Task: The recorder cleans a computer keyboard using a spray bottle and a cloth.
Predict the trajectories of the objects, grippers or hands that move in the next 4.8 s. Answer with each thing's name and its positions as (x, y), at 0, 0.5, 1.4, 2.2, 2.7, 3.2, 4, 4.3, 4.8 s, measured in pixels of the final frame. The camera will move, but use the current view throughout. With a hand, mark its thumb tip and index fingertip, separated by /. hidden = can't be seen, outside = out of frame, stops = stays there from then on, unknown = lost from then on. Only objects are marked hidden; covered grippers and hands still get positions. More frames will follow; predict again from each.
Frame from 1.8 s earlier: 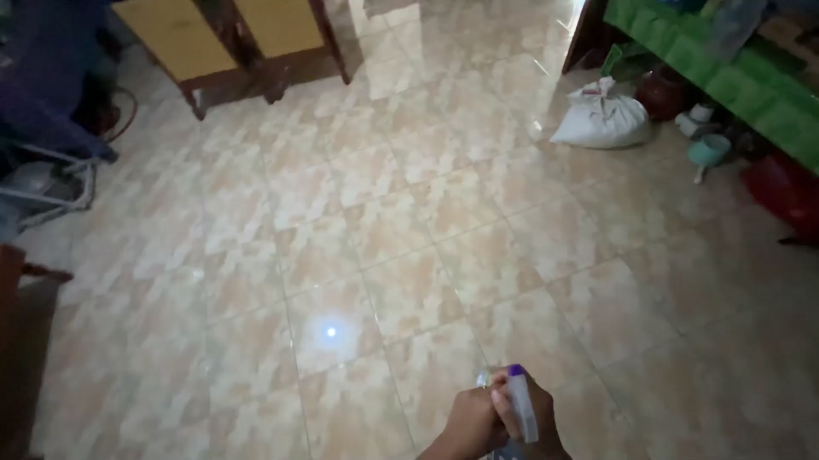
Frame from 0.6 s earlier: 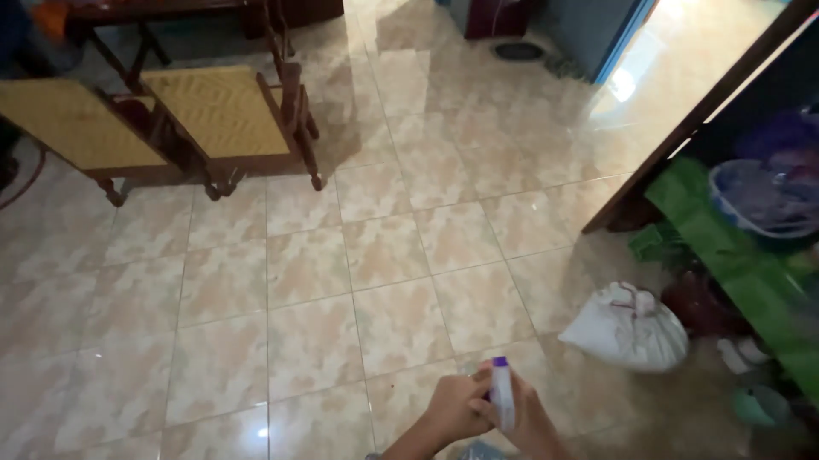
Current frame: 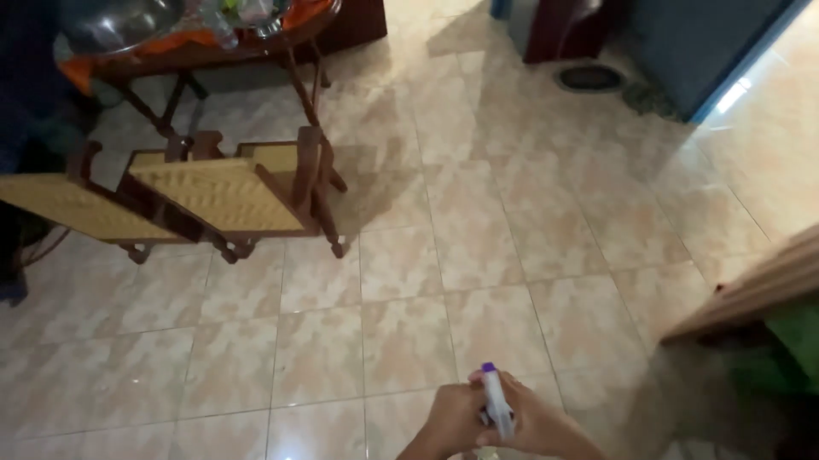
spray bottle with purple nozzle: (495, 417) (424, 44) outside outside outside outside outside outside outside
left hand: (497, 424)/(494, 408) (428, 53)/(430, 48) outside outside outside outside outside outside outside
right hand: (478, 440)/(471, 376) (428, 43)/(418, 29) outside outside outside outside outside outside outside

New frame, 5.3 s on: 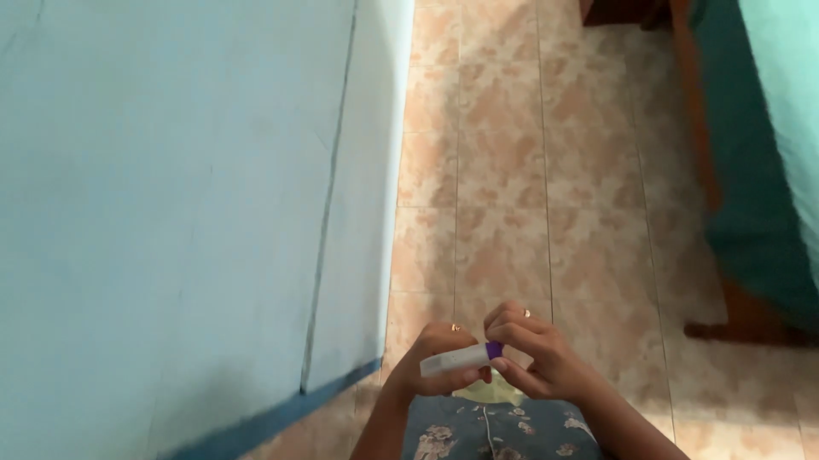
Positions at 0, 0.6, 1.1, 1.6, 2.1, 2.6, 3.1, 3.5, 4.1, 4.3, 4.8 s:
spray bottle with purple nozzle: (476, 373) (448, 283) (481, 434) (527, 194) (514, 117) (525, 20) outside outside (553, 43) (577, 40) (692, 1)
small grey cloth: hidden hidden hidden hidden hidden hidden hidden hidden (555, 7) (582, 7) outside
left hand: (474, 378)/(480, 372) (450, 291)/(453, 291) (479, 440)/(486, 433) (528, 200)/(520, 195) (517, 116)/(517, 115) (539, 11)/(536, 15) outside outside (556, 16)/(563, 14) (581, 14)/(586, 13) outside
right hand: (491, 360)/(495, 347) (474, 279)/(478, 272) (510, 440)/(509, 423) (548, 181)/(539, 179) (528, 108)/(523, 107) (517, 39)/(538, 3) outside outside (558, 36)/(567, 29) (581, 33)/(590, 30) outside

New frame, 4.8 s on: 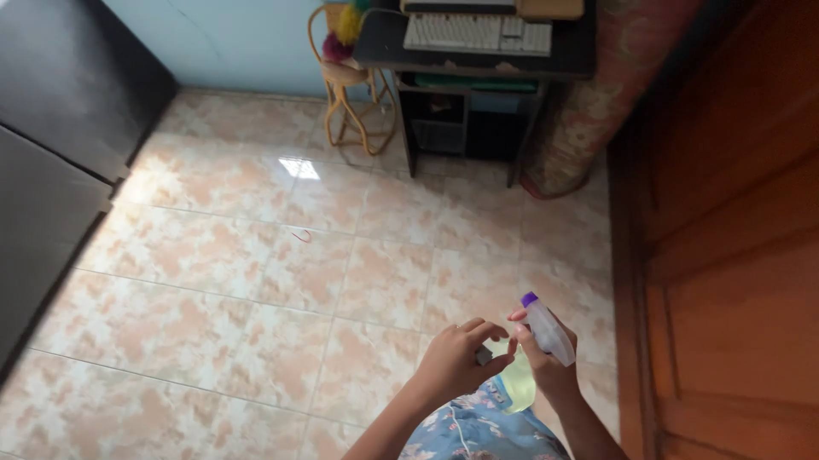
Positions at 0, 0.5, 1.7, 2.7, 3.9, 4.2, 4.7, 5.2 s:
spray bottle with purple nozzle: (530, 360) (464, 173) outside (444, 19) (446, 4) (463, 39) (455, 46) (452, 46)
small grey cloth: (482, 356) (424, 174) outside (425, 28) outside (419, 54) (416, 68) (419, 69)
left hand: (510, 359)/(502, 339) (441, 145)/(441, 159) outside (442, 9)/(444, 22) outside (434, 39)/(433, 41) (432, 56)/(434, 60) (436, 60)/(438, 64)
right hand: (520, 327)/(516, 319) (449, 173)/(445, 167) (446, 9)/(443, 9) (436, 8)/(436, 3) outside (460, 20)/(463, 22) (450, 28)/(451, 35) (444, 30)/(445, 37)

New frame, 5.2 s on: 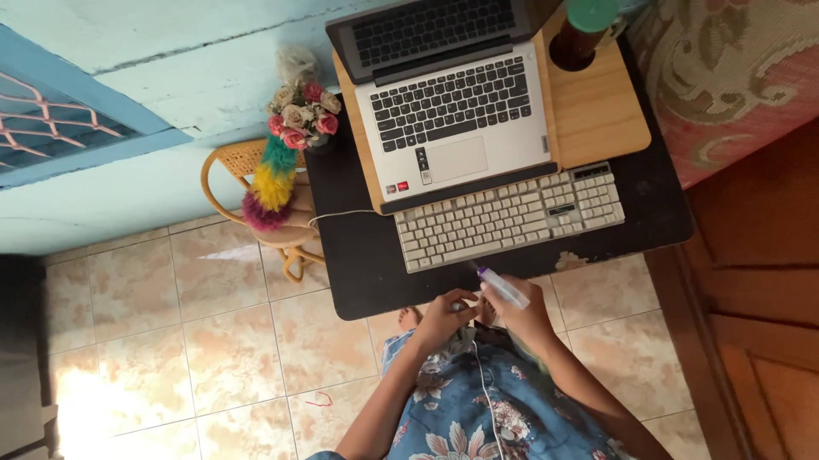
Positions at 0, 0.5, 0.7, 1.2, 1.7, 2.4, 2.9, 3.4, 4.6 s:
spray bottle with purple nozzle: (514, 319) (566, 325) (600, 326) (581, 325) (525, 320) (620, 302) (559, 296) (686, 238) (669, 206)
small grey cloth: (457, 330) (462, 330) (460, 327) (437, 324) (437, 333) (455, 322) (461, 311) (467, 316) (490, 255)
left hand: (477, 311)/(475, 300) (482, 309)/(479, 298) (479, 299)/(476, 290) (451, 291)/(441, 278) (447, 302)/(440, 291) (466, 288)/(459, 275) (469, 274)/(460, 265) (469, 278)/(462, 270) (461, 245)/(483, 237)
right hand: (485, 285)/(484, 284) (558, 274)/(562, 265) (601, 268)/(599, 276) (557, 273)/(558, 270) (490, 287)/(489, 287) (625, 244)/(623, 250) (529, 272)/(526, 265) (709, 188)/(703, 192) (498, 267)/(491, 235)

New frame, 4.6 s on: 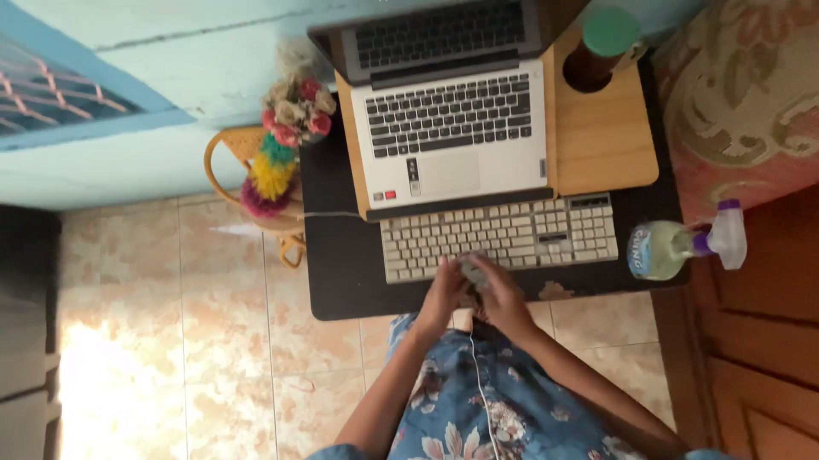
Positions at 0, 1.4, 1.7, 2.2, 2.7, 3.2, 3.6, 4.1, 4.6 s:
small grey cloth: (471, 276) (451, 238) (442, 240) (438, 254) (423, 256) (401, 281) (376, 297) (392, 276) (348, 297)
white computer keyboard: (499, 238) (457, 254) (459, 256) (455, 265) (439, 273) (425, 293) (429, 293) (414, 294) (404, 291)
left hand: (442, 262)/(468, 255) (390, 285)/(349, 259) (380, 269)/(350, 247) (360, 261)/(367, 262) (343, 275)/(358, 275) (334, 314)/(342, 309) (332, 309)/(347, 310) (322, 309)/(335, 307) (320, 307)/(327, 303)
right hand: (477, 290)/(473, 257) (451, 247)/(454, 228) (443, 254)/(439, 237) (436, 257)/(436, 242) (426, 280)/(417, 255) (416, 297)/(395, 282) (389, 331)/(366, 314) (408, 308)/(397, 293) (361, 332)/(339, 322)

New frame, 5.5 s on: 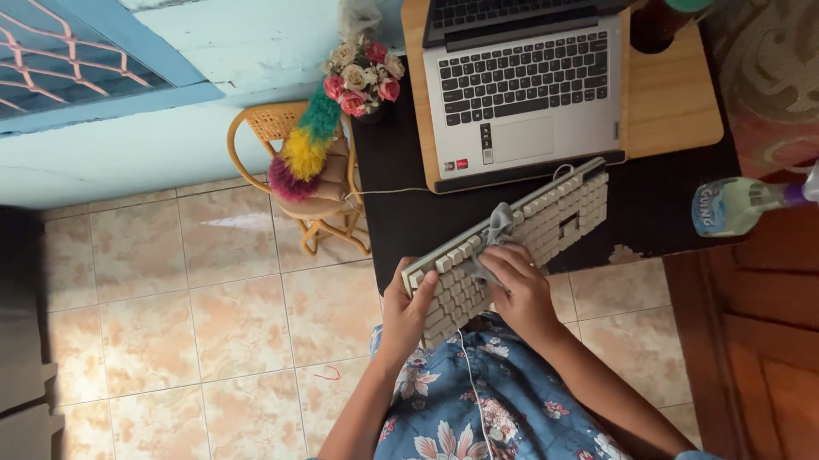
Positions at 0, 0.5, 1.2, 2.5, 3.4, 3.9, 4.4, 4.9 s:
small grey cloth: (495, 244) (508, 235) (470, 276) (582, 231) (543, 231) (556, 231) (550, 237) (549, 239)
white computer keyboard: (509, 250) (510, 245) (516, 240) (496, 242) (494, 230) stops
left hand: (434, 273)/(433, 272) (445, 276)/(436, 268) (447, 281)/(439, 275) (404, 247)/(401, 242) (500, 266)/(491, 215) stops
right hand: (495, 273)/(484, 254) (492, 274)/(497, 248) (473, 296)/(472, 274) (593, 231)/(601, 228) (541, 249)/(537, 232) (563, 246)/(562, 224) (551, 260)/(549, 238) (546, 266)/(543, 256)

